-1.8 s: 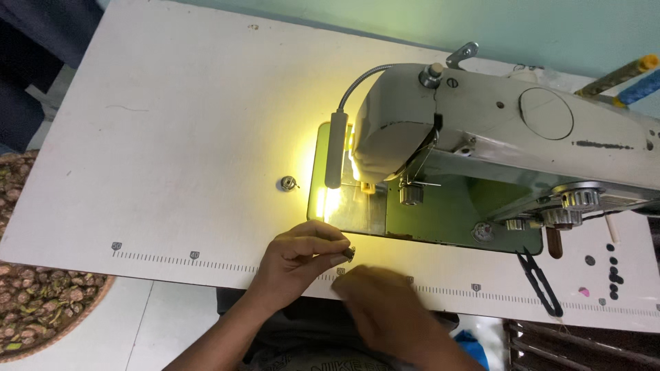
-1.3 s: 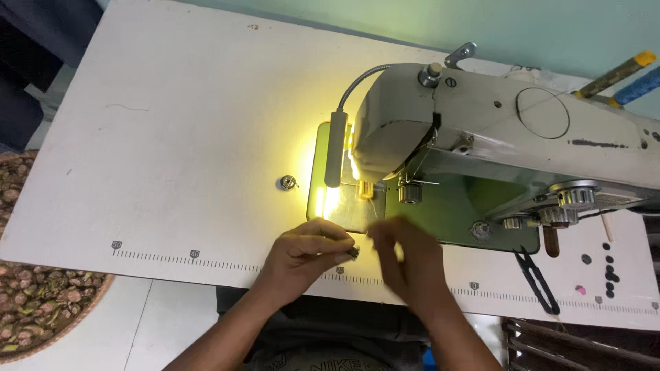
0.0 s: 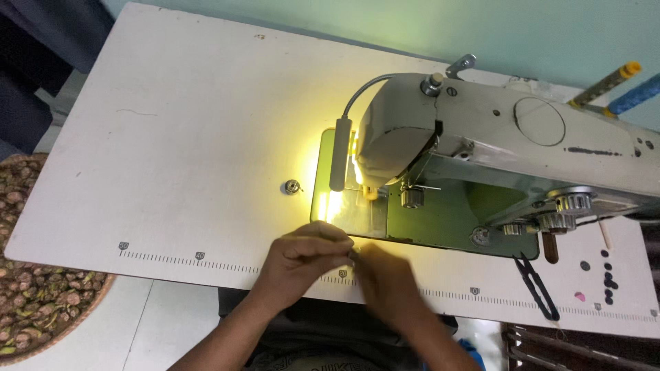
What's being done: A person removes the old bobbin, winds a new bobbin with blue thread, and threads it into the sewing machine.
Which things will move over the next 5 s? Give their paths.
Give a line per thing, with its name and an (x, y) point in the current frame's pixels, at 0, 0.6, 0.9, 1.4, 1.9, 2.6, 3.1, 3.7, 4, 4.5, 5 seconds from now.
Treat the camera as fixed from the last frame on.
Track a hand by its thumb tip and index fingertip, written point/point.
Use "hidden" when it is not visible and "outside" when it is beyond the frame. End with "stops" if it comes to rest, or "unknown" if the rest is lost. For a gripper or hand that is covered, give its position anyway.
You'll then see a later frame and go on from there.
right hand: (358, 268)/(362, 277) (375, 265)/(360, 267) (355, 297)/(339, 292) (365, 241)/(360, 242) (339, 295)/(333, 297) (353, 293)/(336, 289) (373, 262)/(359, 264) (340, 300)/(332, 301) (354, 292)/(340, 290) (370, 270)/(358, 275) (361, 252)/(352, 253)

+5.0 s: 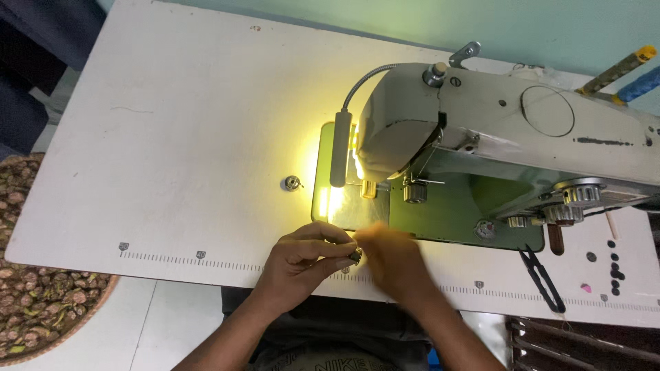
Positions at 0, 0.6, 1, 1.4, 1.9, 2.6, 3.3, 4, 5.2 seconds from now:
small metal bobbin: (355, 257) (349, 252) (356, 255) (358, 261) (346, 241) (359, 251) (359, 258) (359, 254) (359, 250)
left hand: (348, 266)/(355, 253) (343, 261)/(351, 251) (349, 263)/(356, 255) (353, 268)/(362, 259) (343, 251)/(349, 240) (356, 262)/(361, 253) (353, 267)/(361, 257) (353, 263)/(361, 254) (352, 258)/(361, 249)
right hand: (365, 247)/(356, 248) (379, 234)/(372, 245) (378, 237)/(370, 239) (373, 230)/(369, 234) (355, 288)/(336, 279) (364, 268)/(362, 266) (371, 239)/(365, 238) (369, 242)/(363, 242) (358, 290)/(346, 289)

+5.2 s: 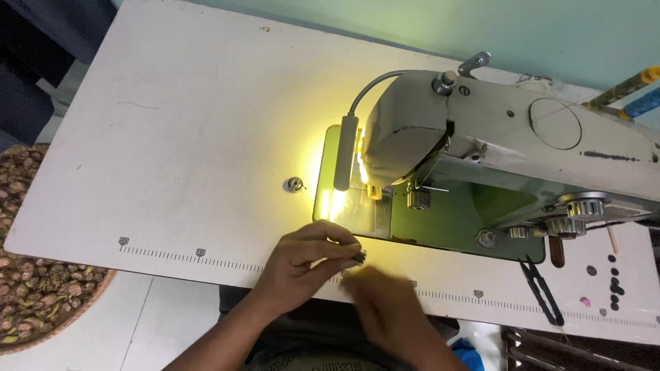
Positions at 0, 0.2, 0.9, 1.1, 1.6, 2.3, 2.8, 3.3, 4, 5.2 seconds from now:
small metal bobbin: (359, 257) (363, 263) (358, 259) (354, 251) (344, 248) (365, 236) (361, 231) (359, 231) (359, 228) hidden
metal bobbin case: (295, 184) (295, 184) (295, 184) (295, 184) (295, 184) (292, 183) (357, 231) (355, 231) (359, 228) (361, 238)
left hand: (352, 264)/(361, 256) (357, 271)/(366, 264) (351, 267)/(360, 259) (345, 260)/(356, 253) (341, 255)/(346, 252) (297, 197)/(311, 181) (347, 234)/(354, 220) (350, 231)/(357, 221) (361, 240)/(360, 225) (367, 256)/(364, 241)
right hand: (357, 296)/(345, 294) (395, 240)/(388, 250) (385, 263)/(375, 265) (345, 286)/(340, 290) (354, 261)/(352, 265) (369, 251)/(372, 240) (368, 245)/(366, 230) (353, 256)/(363, 231) (356, 250)/(361, 231) (375, 247)/(376, 250)

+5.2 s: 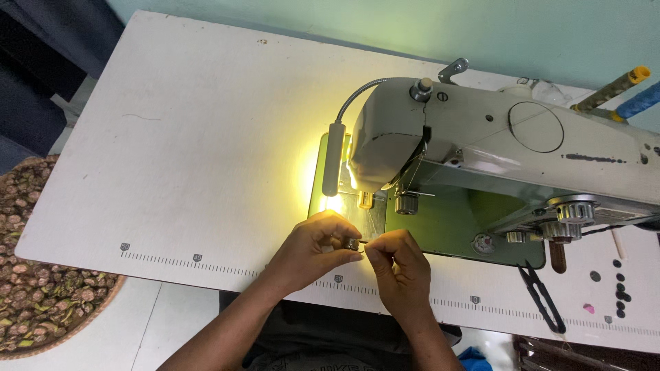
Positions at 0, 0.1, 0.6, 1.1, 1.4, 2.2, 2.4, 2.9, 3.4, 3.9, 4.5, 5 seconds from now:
metal bobbin case: (352, 244) (350, 243) (346, 241) (343, 236) (369, 318) (348, 321) (348, 318) (340, 282) (312, 237) (309, 235) (303, 231) (306, 253)
black thread snips: (542, 299) (542, 299) (542, 299) (542, 299) (542, 299) (378, 252) (364, 243) (425, 248) (480, 254) stops
left hand: (362, 263)/(359, 247) (361, 260)/(358, 245) (348, 256)/(345, 241) (353, 247)/(342, 242) (376, 333)/(373, 320) (358, 337)/(352, 323) (360, 334)/(353, 322) (352, 299)/(348, 284) (321, 248)/(311, 241) (318, 247)/(309, 243) (312, 246)/(302, 235) (315, 267)/(313, 252)
right hand: (371, 253)/(371, 257) (372, 255)/(371, 256) (372, 257)/(361, 249) (366, 258)/(355, 257) (414, 278)/(406, 260) (368, 261)/(378, 248) (357, 253)/(369, 246) (409, 255)/(423, 240) (382, 214)/(383, 211) (448, 184)/(445, 169) (327, 346)/(314, 315) (371, 199)/(400, 214)

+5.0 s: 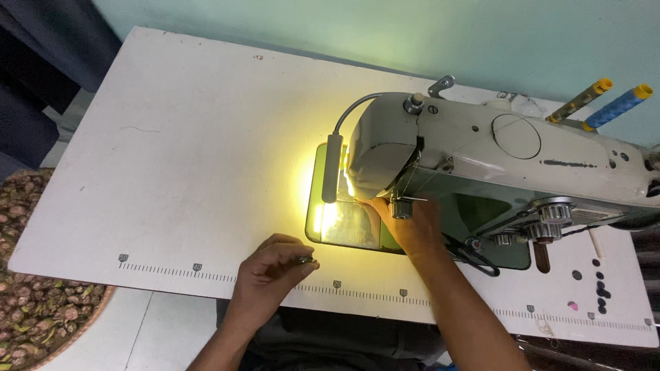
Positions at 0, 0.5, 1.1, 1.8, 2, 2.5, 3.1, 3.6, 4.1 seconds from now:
metal bobbin case: (306, 259) (313, 258) (322, 257) (316, 319) (315, 333) (354, 217) hidden hidden hidden
left hand: (314, 273)/(312, 258) (323, 267)/(322, 251) (318, 263)/(321, 251) outside (315, 337)/(321, 328) (358, 224)/(358, 208) (355, 215)/(355, 213) (363, 213)/(355, 210) (363, 221)/(353, 216)
right hand: (365, 207)/(394, 221) (379, 241)/(365, 257) (321, 301)/(340, 227) (370, 336)/(359, 320) (402, 261)/(396, 262) (360, 226)/(389, 194) (366, 215)/(392, 194) (363, 208)/(387, 202) (379, 216)/(392, 201)

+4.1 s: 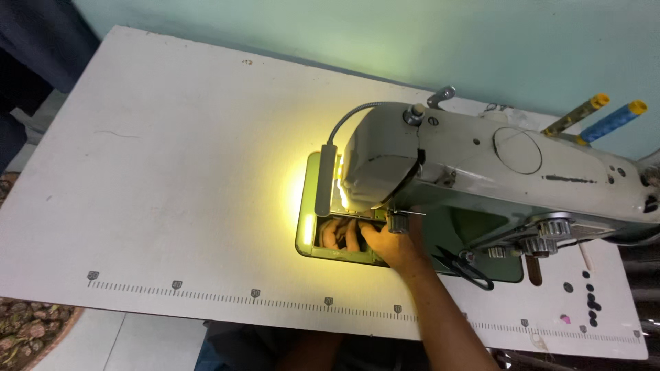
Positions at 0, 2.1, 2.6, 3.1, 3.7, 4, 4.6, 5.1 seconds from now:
right hand: (370, 225)/(383, 210) (376, 261)/(367, 253) (384, 217)/(387, 226) (369, 223)/(379, 231) (367, 276)/(370, 284) (364, 251)/(376, 237) (431, 219)/(431, 223) (573, 200)/(555, 201)

